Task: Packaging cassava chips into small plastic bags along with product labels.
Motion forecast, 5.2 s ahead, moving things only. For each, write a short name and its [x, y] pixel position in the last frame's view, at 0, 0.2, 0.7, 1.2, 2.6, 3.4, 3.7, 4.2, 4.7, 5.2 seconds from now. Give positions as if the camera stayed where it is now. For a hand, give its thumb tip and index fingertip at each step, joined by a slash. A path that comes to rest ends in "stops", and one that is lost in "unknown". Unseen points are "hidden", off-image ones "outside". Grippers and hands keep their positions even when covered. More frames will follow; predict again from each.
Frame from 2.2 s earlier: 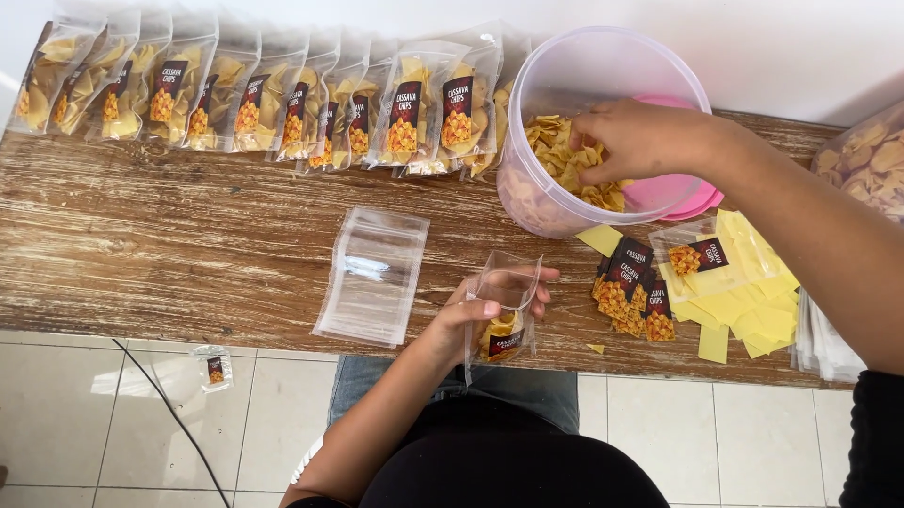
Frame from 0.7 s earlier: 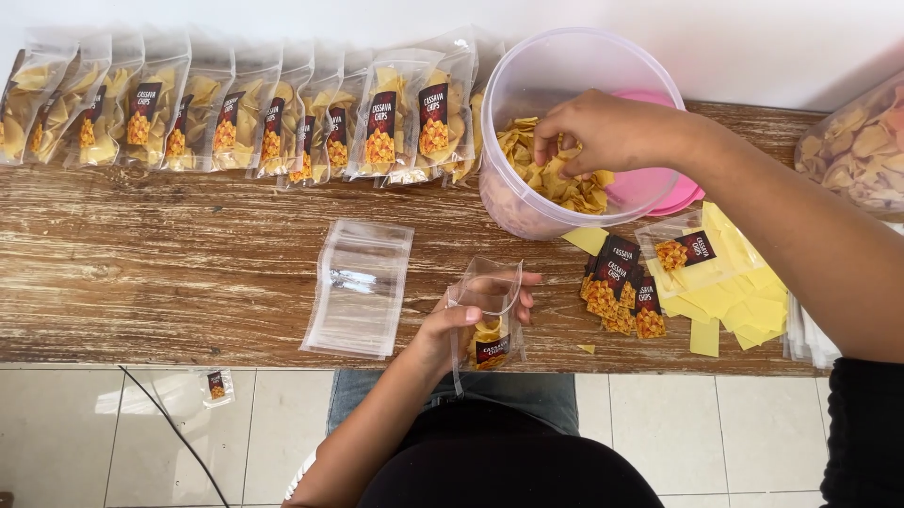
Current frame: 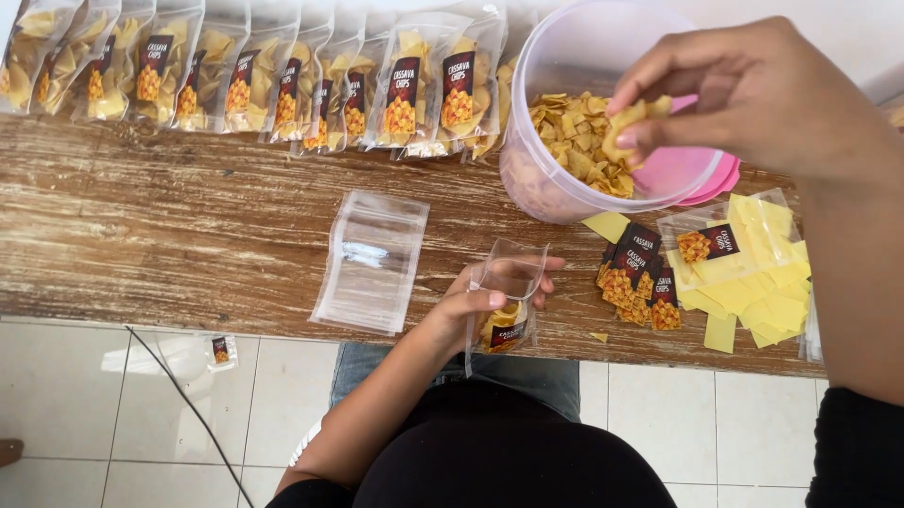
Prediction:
small pinch of yellow cassava chips: [631, 127] [587, 204] [519, 261] hidden hidden hidden hidden hidden hidden hidden
left hand: [502, 300]/[548, 278] [505, 303]/[554, 274] [505, 306]/[547, 279] [504, 306]/[533, 260] [487, 297]/[545, 253] [489, 302]/[554, 270] stops
right hand: [621, 148]/[611, 117] [581, 227]/[564, 207] [522, 274]/[498, 256] [481, 295]/[472, 278] [611, 236]/[563, 225] [587, 173]/[555, 105] [581, 166]/[548, 102] [580, 160]/[557, 108] [579, 155]/[557, 111] [574, 131]/[566, 117]

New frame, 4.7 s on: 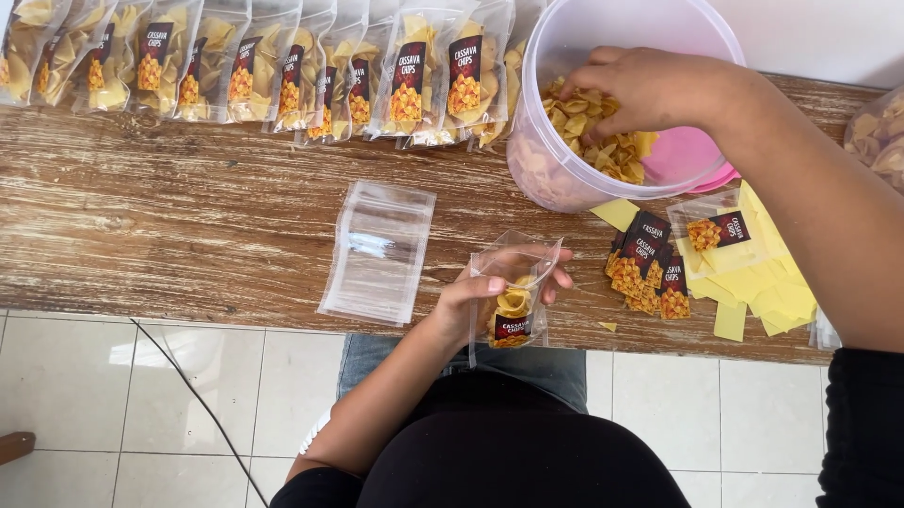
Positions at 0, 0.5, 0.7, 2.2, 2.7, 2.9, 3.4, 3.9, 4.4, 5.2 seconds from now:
bunch of long yellow cassava chips: hidden hidden hidden hidden [574, 104] [571, 99] [591, 65] [599, 89] [610, 112] [595, 158]
right hand: [589, 143]/[567, 98] [585, 118]/[576, 103] [589, 111]/[583, 100] [589, 143]/[568, 108] [583, 119]/[564, 99] [566, 103]/[568, 103] [589, 95]/[575, 54] [593, 88]/[566, 70] [601, 109]/[584, 91] [604, 140]/[604, 117]

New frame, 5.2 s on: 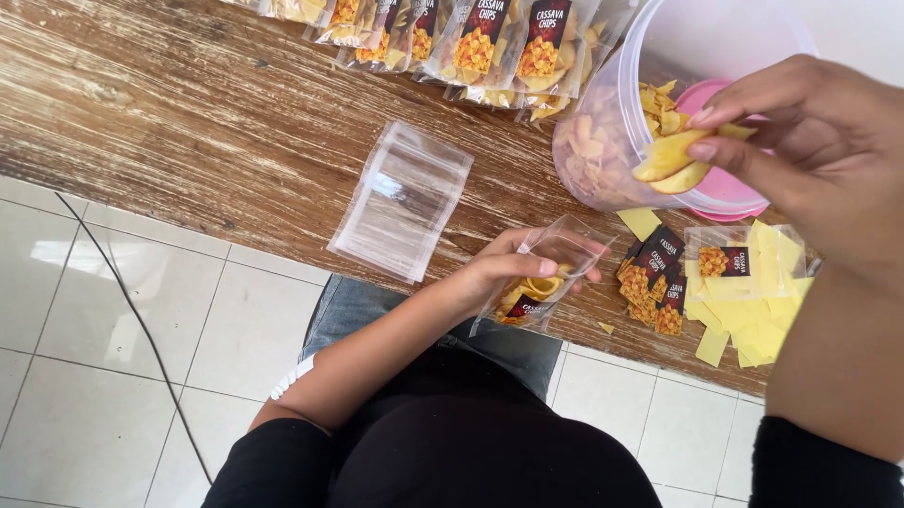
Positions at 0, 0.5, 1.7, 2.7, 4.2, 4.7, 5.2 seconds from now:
clear zip bag with cassava chips label: [542, 279] [540, 284] [533, 291] [528, 294] [528, 298] [550, 278] [551, 284]
bunch of long yellow cassava chips: [684, 158] [594, 227] [550, 260] [541, 270] hidden hidden hidden
left hand: [555, 271]/[602, 251] [555, 274]/[601, 250] [546, 244]/[596, 264] [545, 243]/[597, 274] [549, 241]/[577, 267] [567, 237]/[567, 247] [579, 241]/[581, 250]
right hand: [697, 141]/[711, 117] [613, 218]/[602, 205] [581, 249]/[562, 203] [585, 244]/[560, 245] [573, 274]/[557, 270] [595, 247]/[622, 208] [590, 255]/[585, 255]

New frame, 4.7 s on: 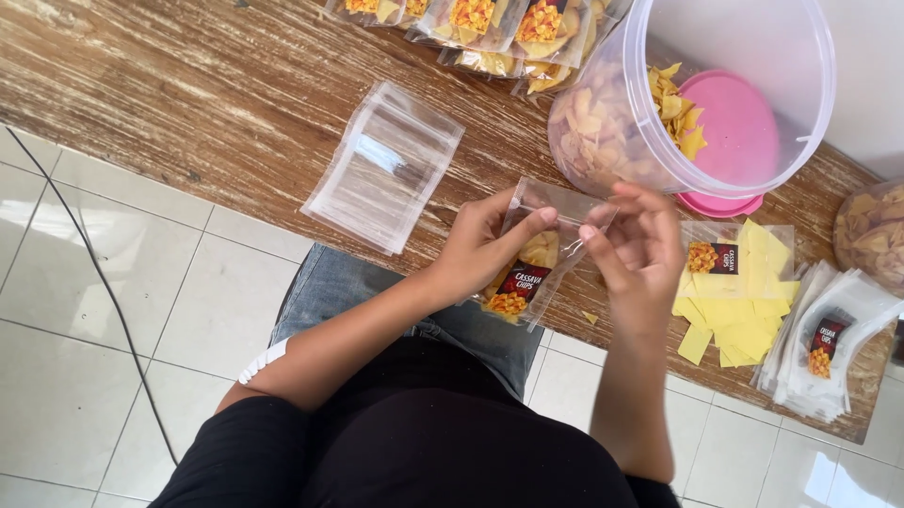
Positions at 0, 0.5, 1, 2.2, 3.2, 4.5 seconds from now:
clear zip bag with cassava chips label: [535, 257] [536, 265] [547, 268] [549, 274] [550, 278] [541, 269]
left hand: [557, 212]/[556, 223] [569, 218]/[570, 229] [549, 219]/[551, 221] [553, 223]/[552, 227] [559, 230]/[556, 235] [551, 217]/[549, 223]
right hand: [585, 228]/[617, 189] [579, 239]/[574, 239] [586, 247]/[584, 254] [579, 251]/[576, 256] [565, 243]/[567, 240] [566, 237]/[562, 239]

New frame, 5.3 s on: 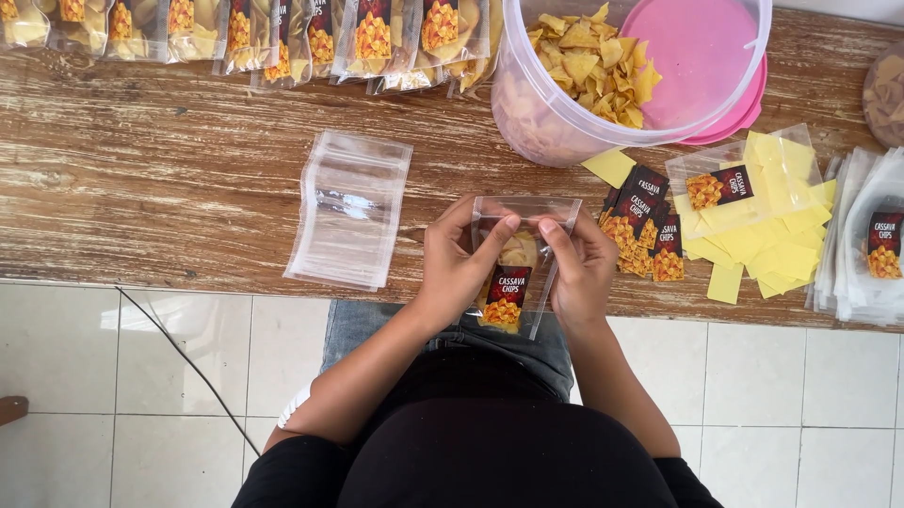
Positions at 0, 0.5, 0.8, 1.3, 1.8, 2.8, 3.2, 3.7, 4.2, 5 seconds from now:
left hand: [515, 217]/[514, 220] [506, 215]/[503, 217] [502, 216]/[499, 218] [500, 209]/[500, 210] [491, 212]/[492, 216] [504, 209]/[518, 220] stops
right hand: [538, 223]/[532, 222] [549, 219]/[536, 219] [549, 222]/[540, 219] [562, 218]/[554, 219] [550, 218]/[542, 216] [564, 214]/[543, 216] [556, 215]/[535, 217] stops

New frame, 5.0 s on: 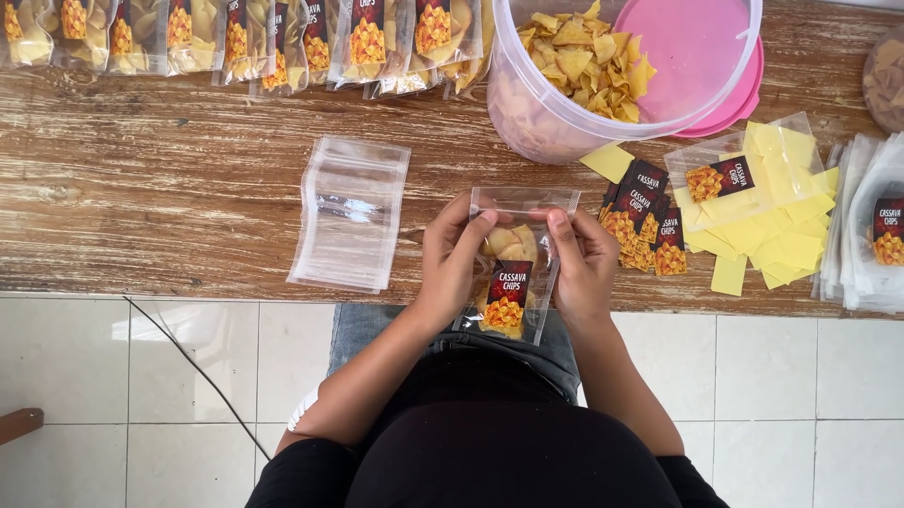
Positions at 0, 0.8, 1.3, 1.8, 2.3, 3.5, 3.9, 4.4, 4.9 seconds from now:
clear zip bag with cassava chips label: [514, 262] [521, 268] [522, 269] [520, 269] [519, 269] [523, 266] [515, 253] [517, 253] [490, 254]
left hand: [496, 209]/[512, 222] [505, 213]/[515, 225] [513, 220]/[515, 224] [519, 220]/[516, 221] [517, 223]/[515, 223] [521, 223]/[524, 218] [493, 206]/[504, 204] [486, 207]/[474, 191] [460, 280]/[425, 235]
right hand: [553, 210]/[536, 210] [531, 220]/[533, 215] [533, 222]/[533, 217] [530, 222]/[531, 217] [526, 222]/[527, 219] [532, 217]/[533, 213] [542, 207]/[522, 205] [553, 205]/[526, 204] [539, 203]/[514, 194]

